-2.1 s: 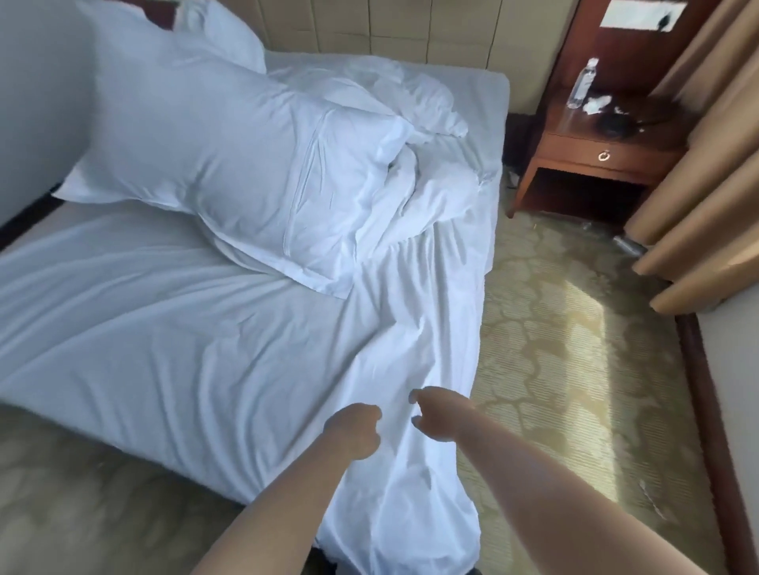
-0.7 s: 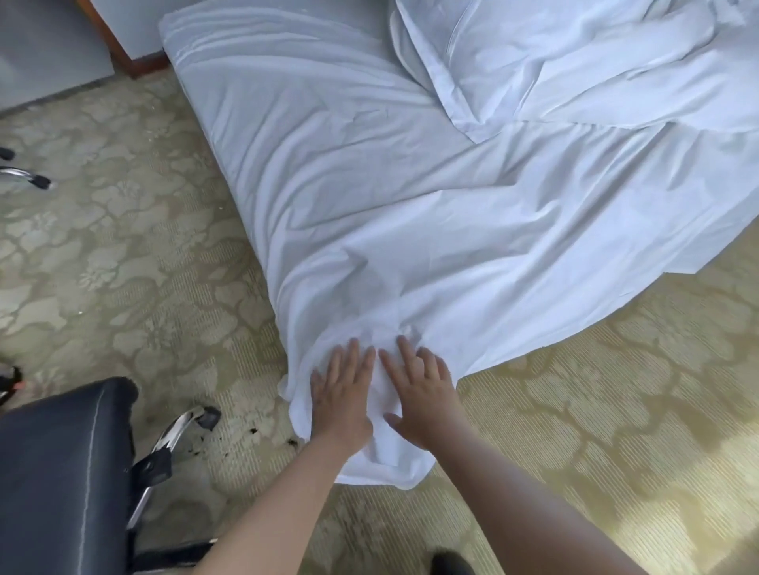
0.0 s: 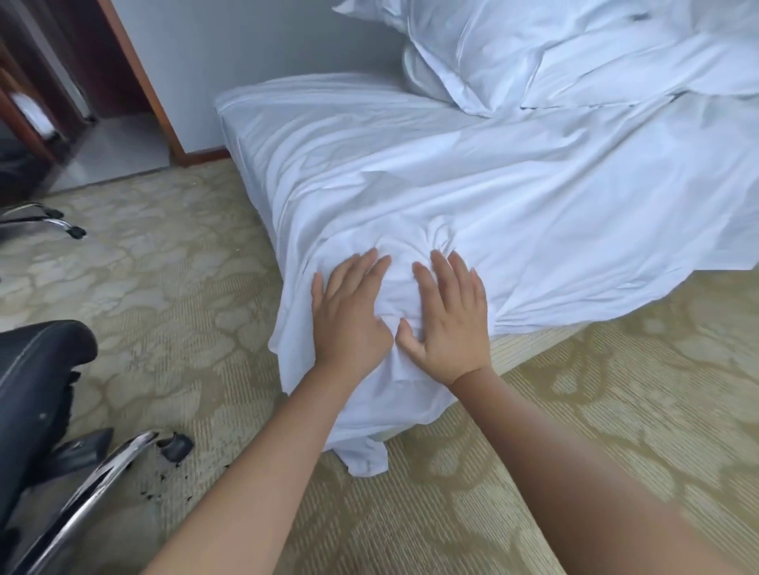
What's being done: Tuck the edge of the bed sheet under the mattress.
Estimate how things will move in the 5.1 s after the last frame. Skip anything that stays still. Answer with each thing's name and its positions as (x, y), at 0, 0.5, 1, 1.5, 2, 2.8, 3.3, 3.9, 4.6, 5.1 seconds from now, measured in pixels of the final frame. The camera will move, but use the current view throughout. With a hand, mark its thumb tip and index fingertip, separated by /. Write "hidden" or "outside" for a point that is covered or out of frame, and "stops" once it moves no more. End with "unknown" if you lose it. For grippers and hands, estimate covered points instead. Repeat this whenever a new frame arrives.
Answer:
white bed sheet: (451, 213) (448, 219) (438, 232) (454, 228) (446, 231) (461, 246) (469, 251) (467, 249) (452, 247) (446, 242)
left hand: (377, 316)/(385, 252) (335, 355)/(329, 329) (364, 456)/(355, 426) (302, 361)/(295, 373) (348, 347)/(330, 371) (398, 423)/(379, 421) (442, 524)/(437, 502) (387, 418)/(382, 432) (366, 391)/(353, 400) (349, 371)/(343, 354)
right hand: (399, 312)/(420, 260) (402, 347)/(433, 285) (428, 370)/(426, 377) (401, 352)/(409, 366) (367, 357)/(348, 364) (456, 484)/(456, 475) (459, 479)/(448, 473) (440, 442)/(445, 432) (376, 422)/(409, 383) (422, 449)/(423, 452)

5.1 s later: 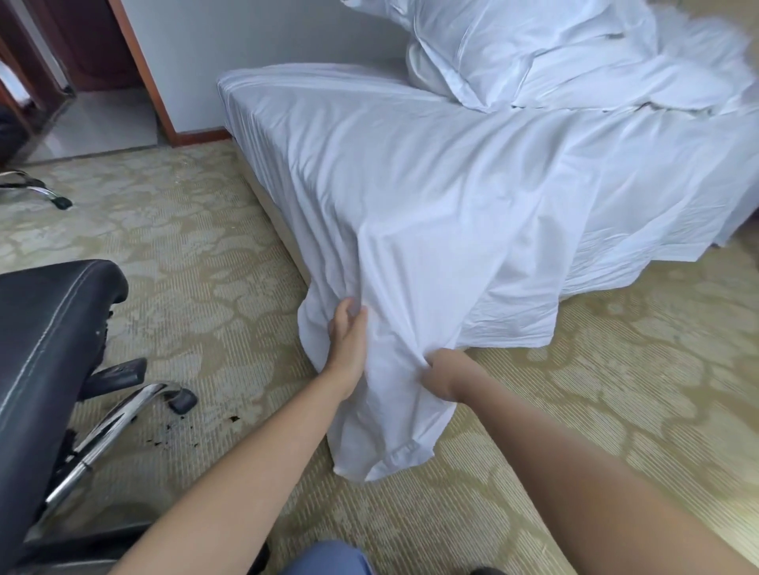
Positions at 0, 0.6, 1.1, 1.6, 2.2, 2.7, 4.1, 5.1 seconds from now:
white bed sheet: (451, 207) (443, 205) (440, 207) (444, 209) (447, 213) (437, 215) (438, 223) (437, 227)
left hand: (371, 305)/(363, 295) (379, 358)/(388, 346) (388, 370)/(387, 334) (381, 367)/(380, 346) (374, 334)/(365, 341) (374, 328)/(354, 328) (371, 343)/(363, 341) (389, 413)/(384, 430)
right hand: (426, 374)/(426, 379) (412, 368)/(400, 330) (408, 372)/(400, 334) (397, 367)/(392, 336) (398, 390)/(384, 370) (397, 370)/(389, 356) (427, 363)/(419, 354) (435, 430)/(443, 415)

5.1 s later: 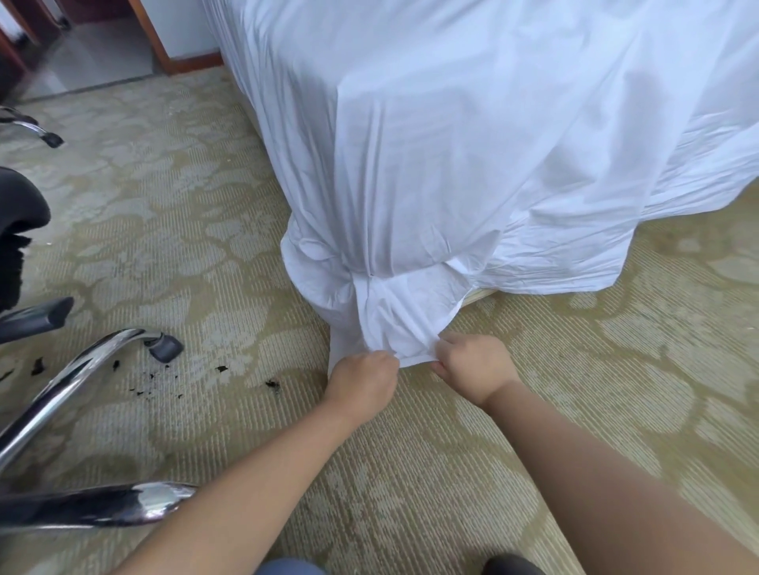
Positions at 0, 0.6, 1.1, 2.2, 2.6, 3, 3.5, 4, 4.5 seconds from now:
white bed sheet: (457, 107) (461, 107) (459, 104) (443, 113) (447, 109) (441, 115) (446, 117) (442, 123) (446, 123)
left hand: (386, 369)/(379, 390) (386, 363)/(377, 374) (383, 396)/(384, 403) (343, 309)/(365, 267) (342, 309)/(323, 298) (374, 313)/(383, 303) (352, 325)/(325, 325) (365, 330)/(355, 309) (372, 328)/(368, 316)
right hand: (447, 391)/(457, 373) (428, 350)/(447, 369) (449, 403)/(451, 393) (385, 291)/(371, 261) (390, 315)/(404, 297) (347, 341)/(373, 324) (395, 298)/(394, 312) (427, 322)/(408, 318) (431, 332)/(417, 334)

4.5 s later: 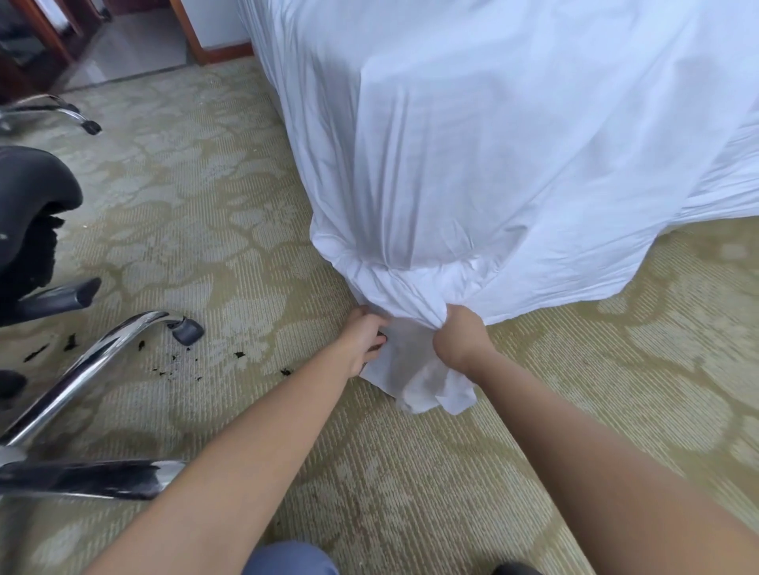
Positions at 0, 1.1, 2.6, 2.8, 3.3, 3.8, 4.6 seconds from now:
white bed sheet: (474, 113) (479, 99) (482, 96) (478, 102) (474, 101) (486, 88) (469, 98)
left hand: (388, 322)/(385, 310) (408, 314)/(412, 307) (383, 271)/(357, 263) (378, 270)/(356, 260) (365, 253)/(358, 246) (411, 276)/(362, 253) (405, 246)/(362, 228)
right hand: (448, 330)/(433, 331) (462, 310)/(469, 271) (452, 302)/(459, 278) (437, 300)/(455, 254) (452, 288)/(456, 265) (461, 261)/(458, 279) (447, 254)/(462, 256)

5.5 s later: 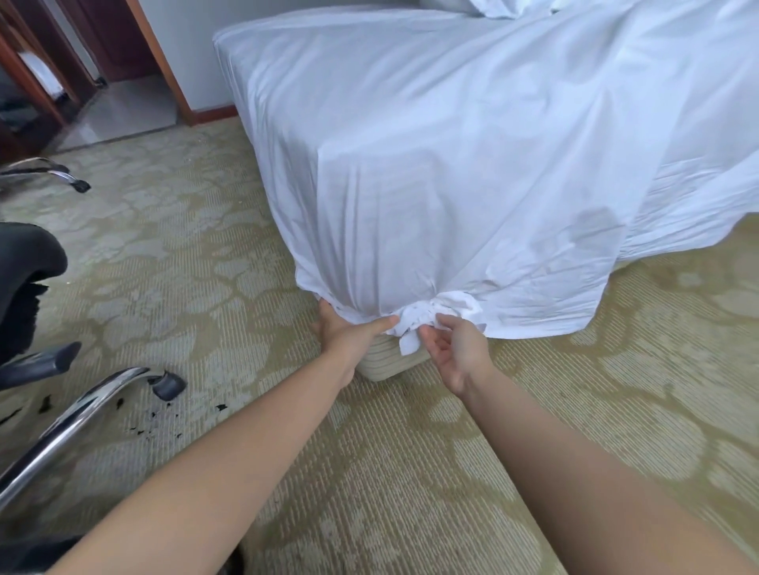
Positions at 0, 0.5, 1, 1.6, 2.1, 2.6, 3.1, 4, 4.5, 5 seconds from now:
white bed sheet: (451, 142) (440, 150) (465, 147) (475, 152) (475, 152) (475, 152) (475, 152) (475, 152) (481, 154) (460, 157)
left hand: (397, 317)/(337, 293) (383, 303)/(333, 288) (326, 299)/(317, 272) (426, 260)/(424, 262) (491, 144)/(502, 151) outside outside outside (650, 215)/(640, 166) (596, 232)/(630, 164)
right hand: (435, 322)/(432, 319) (441, 301)/(445, 301) (445, 293)/(465, 286) (492, 226)/(488, 213) (628, 156)/(604, 156) outside outside outside (691, 207)/(651, 176) (665, 187)/(635, 177)

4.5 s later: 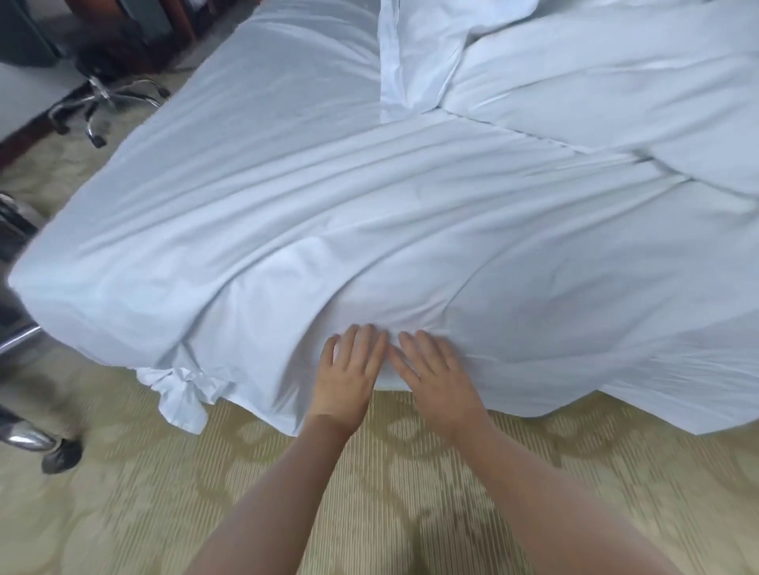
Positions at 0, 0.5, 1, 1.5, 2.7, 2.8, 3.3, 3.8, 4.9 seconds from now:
white bed sheet: (379, 225) (364, 220) (382, 227) (399, 239) (398, 240) (400, 243) (402, 244) (395, 233) (377, 238)
left hand: (353, 384)/(374, 335) (343, 368)/(364, 330) (351, 376)/(367, 339) (374, 427)/(380, 413) (368, 439)/(382, 440) (367, 454)/(372, 469) (362, 473)/(385, 479) (346, 416)/(365, 395) (353, 406)/(357, 361)
right hand: (424, 388)/(400, 343) (422, 357)/(397, 336) (429, 380)/(416, 368) (432, 417)/(440, 407) (455, 446)/(438, 430) (464, 454)/(457, 473) (448, 479)/(451, 474) (433, 424)/(417, 389) (398, 389)/(417, 352)

